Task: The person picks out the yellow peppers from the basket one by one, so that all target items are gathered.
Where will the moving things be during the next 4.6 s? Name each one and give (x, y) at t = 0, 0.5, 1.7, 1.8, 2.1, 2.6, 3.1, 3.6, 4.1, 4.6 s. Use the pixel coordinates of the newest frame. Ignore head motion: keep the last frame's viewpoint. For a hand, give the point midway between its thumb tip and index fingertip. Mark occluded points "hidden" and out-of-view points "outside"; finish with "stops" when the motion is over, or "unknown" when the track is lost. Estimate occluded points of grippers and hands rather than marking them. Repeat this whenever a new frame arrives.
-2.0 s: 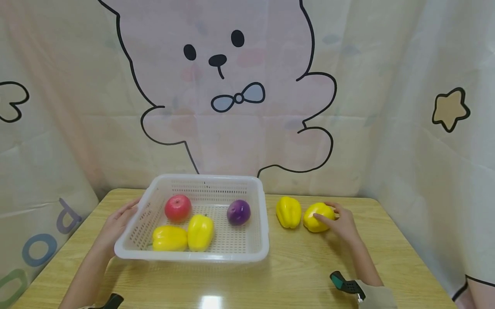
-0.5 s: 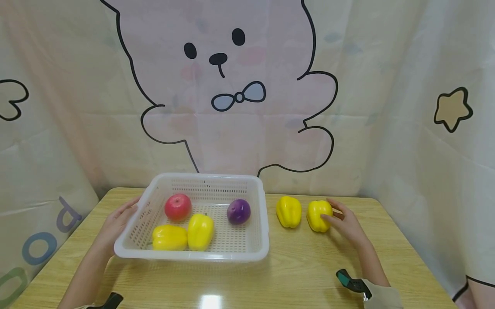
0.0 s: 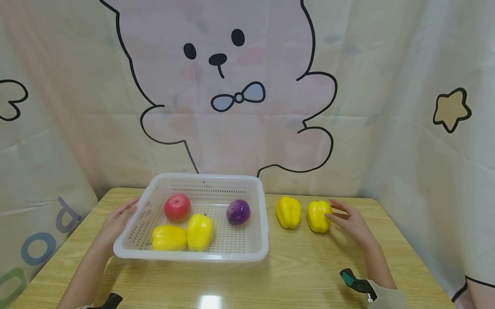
right hand: (333, 208) (335, 205) (322, 197) (321, 197) (316, 197) (308, 196) (292, 188) (267, 185) (245, 187) (233, 189)

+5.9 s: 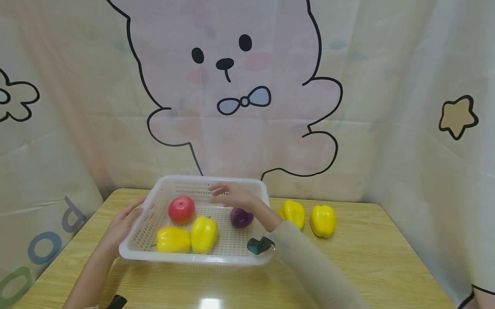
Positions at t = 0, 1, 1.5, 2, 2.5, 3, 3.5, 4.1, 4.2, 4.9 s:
yellow bell pepper: (204, 235) (204, 235) (204, 235) (204, 235) (206, 235) (204, 225) (206, 213) (205, 206) (205, 206) (207, 202)
right hand: (211, 197) (208, 208) (207, 220) (203, 226) (203, 226) (203, 215) (208, 202) (209, 195) (209, 195) (211, 192)

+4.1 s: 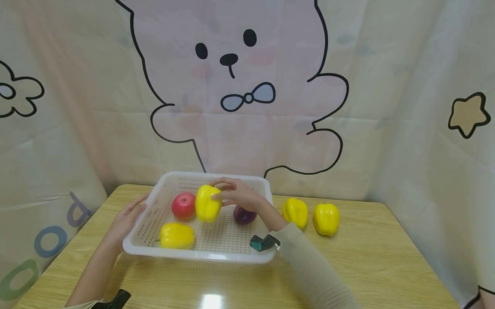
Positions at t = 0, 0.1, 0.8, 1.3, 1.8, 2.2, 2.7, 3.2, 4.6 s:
yellow bell pepper: (208, 203) (208, 203) (210, 199) (216, 199) (222, 200) (228, 201) (237, 203) (247, 205) (269, 210)
right hand: (212, 193) (212, 192) (214, 189) (220, 188) (226, 189) (234, 189) (243, 192) (253, 194) (278, 199)

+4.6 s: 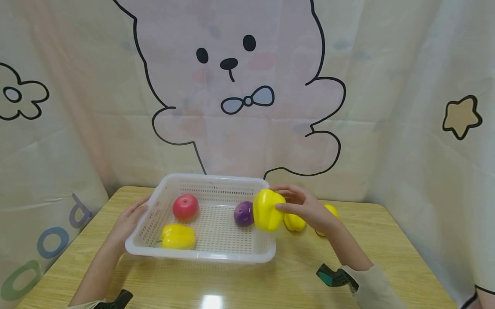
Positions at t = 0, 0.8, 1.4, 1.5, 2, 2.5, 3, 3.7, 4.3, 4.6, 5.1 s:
yellow bell pepper: (268, 210) (280, 218) (291, 225) (293, 226) (298, 231) (300, 234) (300, 236) (300, 239) (298, 243) stops
right hand: (277, 199) (289, 208) (300, 214) (302, 215) (308, 221) (309, 223) (310, 226) (309, 228) (306, 232) stops

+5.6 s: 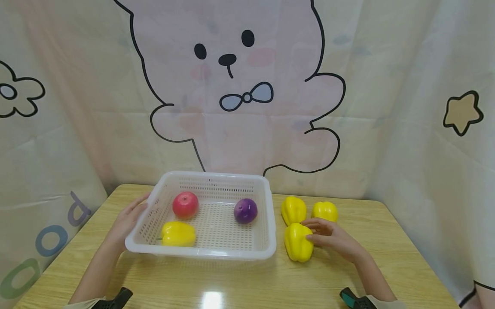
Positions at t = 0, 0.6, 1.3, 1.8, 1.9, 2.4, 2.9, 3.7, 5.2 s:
right hand: (309, 231) (309, 234) (310, 230) (315, 229) (316, 228) (318, 225) (319, 222) (317, 221) (281, 208)

